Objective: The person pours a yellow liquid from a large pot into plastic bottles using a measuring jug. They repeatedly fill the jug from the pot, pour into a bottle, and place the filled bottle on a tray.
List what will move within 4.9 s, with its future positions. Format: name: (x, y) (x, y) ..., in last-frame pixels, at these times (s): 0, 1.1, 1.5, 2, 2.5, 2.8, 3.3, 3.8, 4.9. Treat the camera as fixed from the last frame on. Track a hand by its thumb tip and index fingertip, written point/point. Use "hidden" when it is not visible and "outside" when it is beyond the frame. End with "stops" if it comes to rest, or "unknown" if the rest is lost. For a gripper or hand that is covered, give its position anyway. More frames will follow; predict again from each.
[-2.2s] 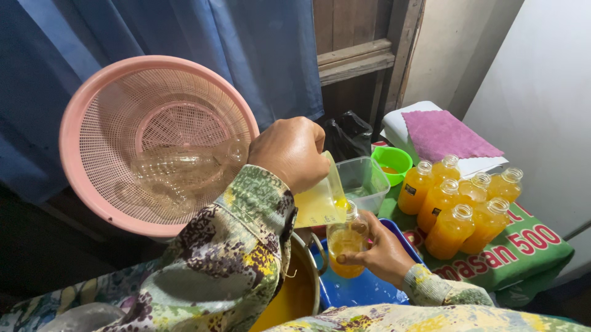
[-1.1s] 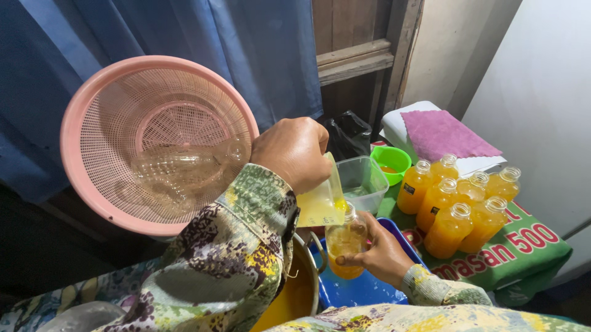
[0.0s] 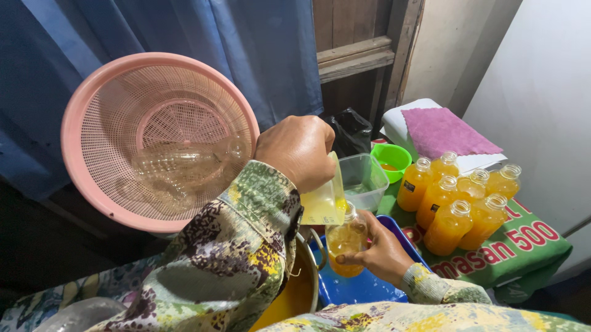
translucent measuring jug: (322, 197) (323, 198) (324, 199) (324, 201) (326, 203) (327, 204) (329, 204) (276, 159) (227, 237)
clear plastic bottle: (347, 242) (346, 242) (346, 242) (345, 243) (344, 243) (345, 243) (344, 243) (346, 243) (346, 213)
left hand: (325, 160)/(325, 158) (326, 158)/(329, 158) (327, 159)/(330, 157) (327, 160)/(333, 158) (330, 163)/(336, 158) (330, 165)/(338, 161) (340, 166)/(351, 157) (349, 167)/(355, 163) (215, 214)/(207, 221)
right hand: (338, 260)/(343, 213) (337, 261)/(342, 214) (337, 261)/(341, 214) (337, 262)/(341, 214) (337, 263)/(341, 216) (337, 263)/(341, 215) (336, 263)/(341, 216) (336, 262)/(340, 215) (338, 231)/(348, 191)

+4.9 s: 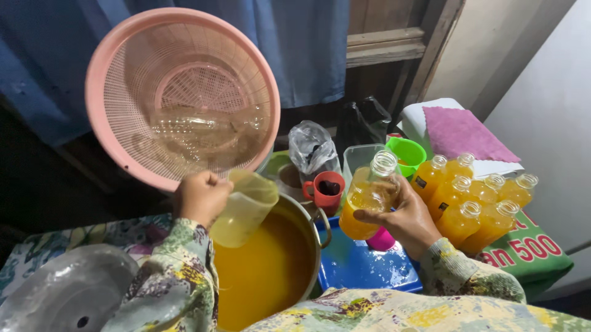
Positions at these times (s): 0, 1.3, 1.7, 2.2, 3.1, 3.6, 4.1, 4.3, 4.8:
translucent measuring jug: (242, 208) (268, 256) (265, 223) (285, 178) (321, 168) (324, 170) (327, 171) stops
clear plastic bottle: (368, 198) (364, 196) (363, 198) (365, 209) (368, 216) stops
left hand: (232, 184)/(224, 190) (264, 242)/(258, 245) (255, 202)/(249, 210) (279, 143)/(268, 149) (327, 123)/(313, 128) (336, 127)/(320, 128) (339, 128)/(324, 129) stops
right hand: (358, 215)/(371, 177) (353, 213)/(365, 173) (352, 214)/(366, 176) (353, 226)/(364, 189) (356, 234)/(367, 194) stops

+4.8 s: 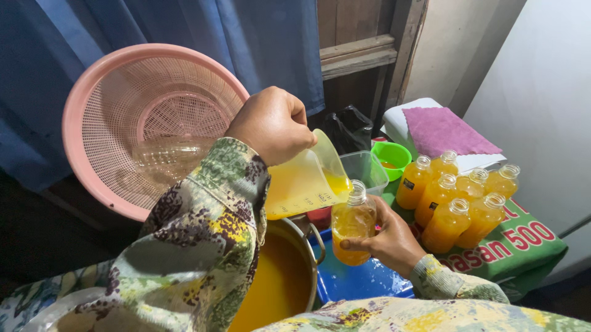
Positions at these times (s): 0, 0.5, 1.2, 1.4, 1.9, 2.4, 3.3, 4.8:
translucent measuring jug: (304, 180) (306, 178) (308, 179) (309, 178) (311, 178) (312, 176) stops
left hand: (307, 138)/(297, 139) (308, 136)/(300, 136) (307, 135)/(304, 135) (306, 135)/(304, 135) (306, 134)/(306, 135) (307, 132)/(309, 134) (311, 129)/(312, 132) (313, 131)/(315, 133)

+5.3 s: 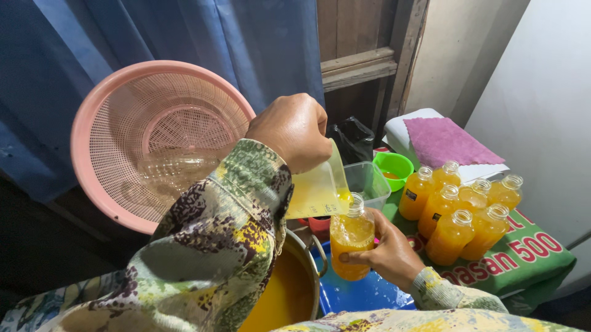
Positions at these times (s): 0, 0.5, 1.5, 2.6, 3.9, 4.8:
translucent measuring jug: (317, 186) (319, 186) (322, 186) (326, 186) (329, 186) (284, 197)
left hand: (312, 145)/(315, 149) (314, 146)/(318, 148) (318, 144)/(321, 147) (324, 144)/(327, 144) (329, 144)/(331, 145) (260, 168)/(256, 176)

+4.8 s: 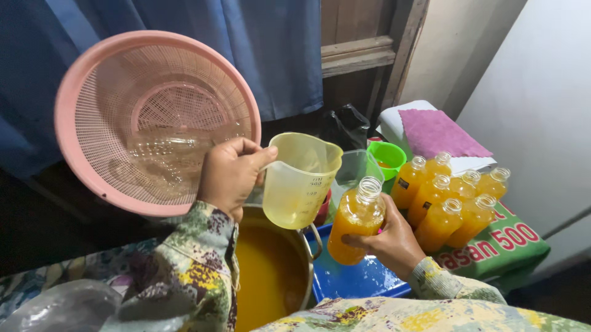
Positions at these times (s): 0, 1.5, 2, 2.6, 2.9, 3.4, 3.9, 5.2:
translucent measuring jug: (299, 181) (415, 171) (509, 145) (508, 139) (507, 139) (463, 145) (278, 198) (344, 251)
clear plastic bottle: (356, 222) (481, 199) (538, 185) (490, 221) (485, 218) (486, 211) stops
left hand: (275, 150)/(270, 158) (374, 156)/(370, 163) (429, 143)/(424, 152) (428, 144)/(423, 151) (424, 145)/(420, 152) (378, 148)/(375, 158) (238, 200)/(236, 211) (265, 229)/(262, 232)
right hand: (345, 237)/(360, 197) (466, 208)/(494, 178) (525, 190)/(557, 167) (483, 224)/(510, 206) (489, 223)/(514, 202) (486, 137)/(498, 120) (327, 182)/(325, 176) (362, 234)/(361, 227)

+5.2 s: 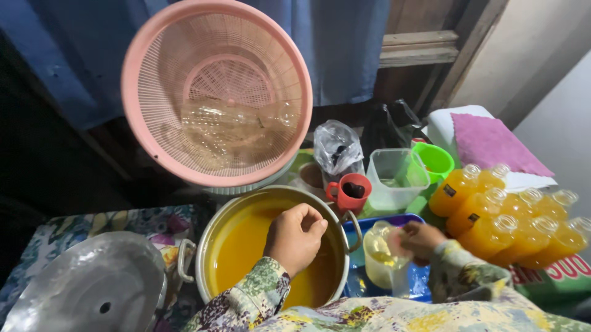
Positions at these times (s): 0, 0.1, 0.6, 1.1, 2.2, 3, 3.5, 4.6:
translucent measuring jug: (385, 255) (381, 259) (371, 259) (371, 259) (371, 259) (371, 259) (378, 259) (386, 238)
clear plastic bottle: (238, 119) (238, 119) (238, 119) (238, 119) (276, 149) (325, 190) (450, 191) (437, 264)
left hand: (324, 222)/(319, 225) (319, 219)/(314, 223) (286, 189)/(262, 164) (276, 156)/(247, 129) (265, 136)/(273, 149) (342, 213)/(318, 163) (400, 289)/(376, 287) (382, 263)/(388, 264)
right hand: (402, 242)/(401, 234) (391, 247)/(391, 239) (326, 184)/(332, 152) (275, 158)/(279, 123) (308, 150)/(299, 158) (332, 205)/(336, 174) (443, 198)/(454, 172) (427, 275)/(435, 237)

